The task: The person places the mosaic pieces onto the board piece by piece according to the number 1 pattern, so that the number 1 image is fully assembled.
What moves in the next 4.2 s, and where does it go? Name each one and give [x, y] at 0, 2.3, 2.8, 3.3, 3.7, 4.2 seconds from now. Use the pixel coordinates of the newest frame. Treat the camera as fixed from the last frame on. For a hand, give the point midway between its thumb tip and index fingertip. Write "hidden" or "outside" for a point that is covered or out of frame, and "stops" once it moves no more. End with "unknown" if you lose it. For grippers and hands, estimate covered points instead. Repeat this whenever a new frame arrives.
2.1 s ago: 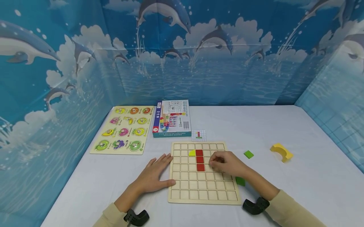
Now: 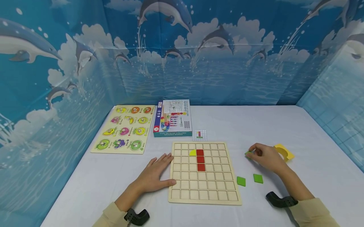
green square tile: [249, 154] [233, 163] [223, 164] [214, 167] [207, 169] [199, 172]
right hand: [253, 154] [236, 165] [227, 167] [218, 170] [211, 172] [203, 174]

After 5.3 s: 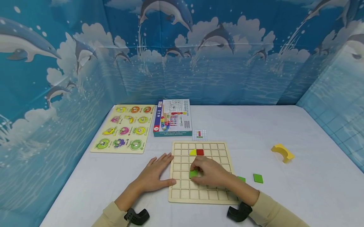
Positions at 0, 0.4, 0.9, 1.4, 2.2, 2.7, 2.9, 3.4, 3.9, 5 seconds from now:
green square tile: [258, 178] [258, 178] [258, 178] [258, 178] [258, 178] [258, 178] [258, 178] [258, 178] [258, 177] [249, 170]
right hand: [197, 176] [197, 177] [197, 177] [204, 176] [227, 168] [242, 163] [247, 164] [256, 175] [260, 177] [252, 170]

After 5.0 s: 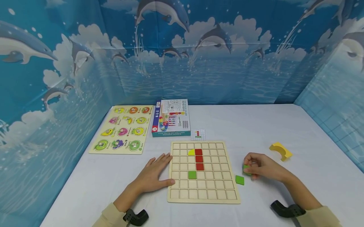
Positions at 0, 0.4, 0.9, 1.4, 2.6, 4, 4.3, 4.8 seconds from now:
green square tile: [247, 169] [242, 168] [232, 168] [222, 170] [201, 174] stops
right hand: [250, 168] [245, 168] [235, 168] [225, 171] [206, 173] [205, 174] [205, 173] [212, 173]

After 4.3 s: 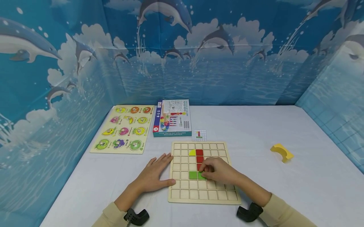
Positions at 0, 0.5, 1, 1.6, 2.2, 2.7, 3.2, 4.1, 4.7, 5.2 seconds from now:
green square tile: [241, 181] [241, 181] [241, 181] [241, 181] [241, 181] [241, 179] [242, 175] [226, 173] [219, 173] [214, 173]
right hand: [206, 174] [213, 174] [223, 172] [237, 168] [242, 176] [243, 180] [244, 177] [228, 175] [220, 175] [215, 176]

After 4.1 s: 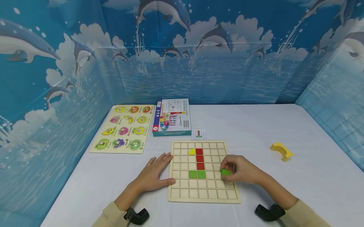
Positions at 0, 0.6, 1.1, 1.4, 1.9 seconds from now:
green square tile: [226, 172] [218, 172] [213, 172] [211, 173] hidden
right hand: [227, 175] [220, 174] [215, 175] [212, 176] unknown

